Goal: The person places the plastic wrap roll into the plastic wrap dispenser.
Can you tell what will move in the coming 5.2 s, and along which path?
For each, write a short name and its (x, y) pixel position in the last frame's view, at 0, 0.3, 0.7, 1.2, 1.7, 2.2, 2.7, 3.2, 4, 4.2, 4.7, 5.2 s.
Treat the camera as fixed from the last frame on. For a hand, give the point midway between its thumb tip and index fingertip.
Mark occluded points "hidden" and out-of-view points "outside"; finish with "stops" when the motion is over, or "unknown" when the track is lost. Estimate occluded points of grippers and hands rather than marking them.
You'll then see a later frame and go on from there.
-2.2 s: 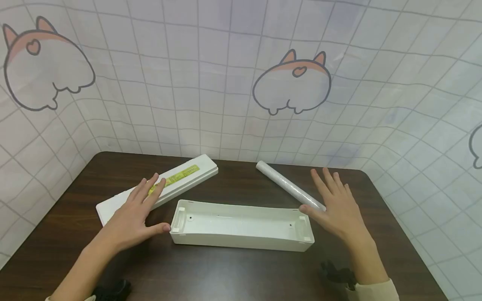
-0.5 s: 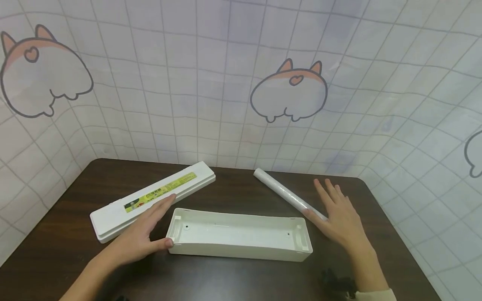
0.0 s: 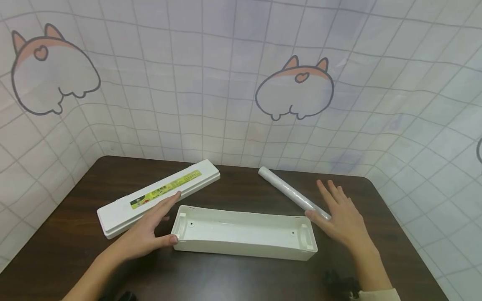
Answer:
left hand: (183, 212) (184, 214) (185, 215) (186, 216) (188, 217) (189, 217) (191, 218) stops

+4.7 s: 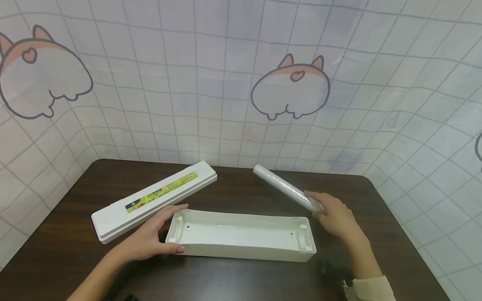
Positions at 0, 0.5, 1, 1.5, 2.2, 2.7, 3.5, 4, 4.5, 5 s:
plastic wrap roll: (288, 190) (288, 187) (286, 187) (284, 187) (282, 185) (278, 184) (273, 186) (269, 186) (265, 188) (262, 190)
right hand: (307, 200) (308, 199) (306, 198) (306, 197) (304, 197) (301, 197) (296, 198) (293, 198) (291, 199) (290, 200)

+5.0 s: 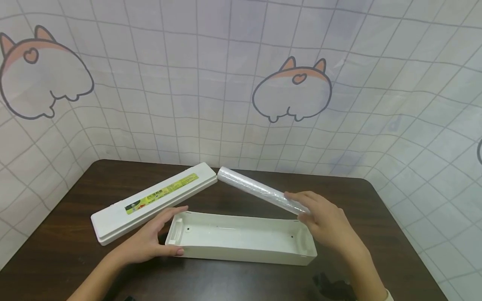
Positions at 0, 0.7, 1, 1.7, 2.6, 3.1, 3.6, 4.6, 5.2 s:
plastic wrap roll: (263, 192) (259, 195) (256, 196) (253, 200) (247, 205) (244, 209) (242, 214) (238, 222) (236, 226)
right hand: (291, 203) (286, 205) (285, 206) (282, 209) (277, 213) (274, 215) (272, 218) (268, 223) (266, 226)

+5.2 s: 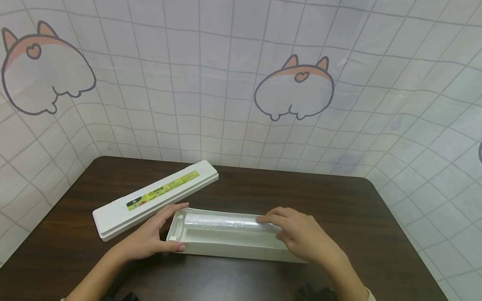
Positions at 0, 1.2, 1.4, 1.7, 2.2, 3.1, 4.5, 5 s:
plastic wrap roll: (236, 223) (235, 232) (234, 232) (234, 232) (234, 232) (235, 233) stops
right hand: (267, 224) (262, 229) (262, 229) stops

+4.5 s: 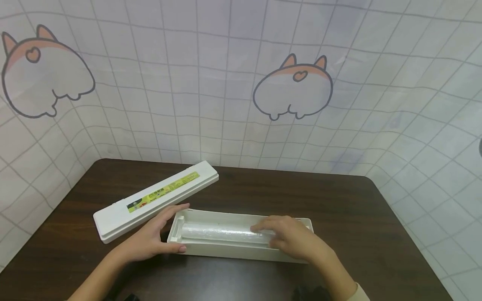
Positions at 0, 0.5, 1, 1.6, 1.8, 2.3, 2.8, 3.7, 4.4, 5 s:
left hand: (190, 221) (190, 221) (190, 221) (189, 221) (189, 221) (190, 222) (186, 221) (160, 196) (154, 197) (160, 200)
right hand: (261, 232) (261, 232) (262, 230) (292, 223) (299, 224) (301, 230) stops

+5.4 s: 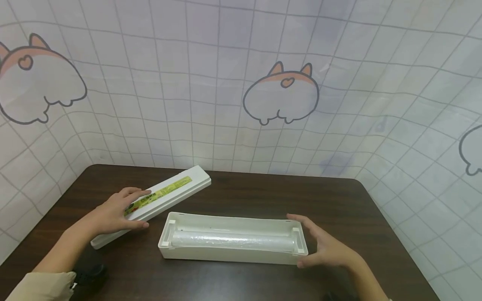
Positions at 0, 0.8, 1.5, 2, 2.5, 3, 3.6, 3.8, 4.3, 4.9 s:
white dispenser lid with green label: (151, 198) (150, 204) (151, 204) (152, 203) (153, 201) (154, 200) (161, 194) (164, 194) (172, 193) (182, 197)
left hand: (153, 205) (154, 212) (154, 210) (154, 210) (154, 208) (155, 207) (160, 204) (163, 203) (168, 203) (177, 206)

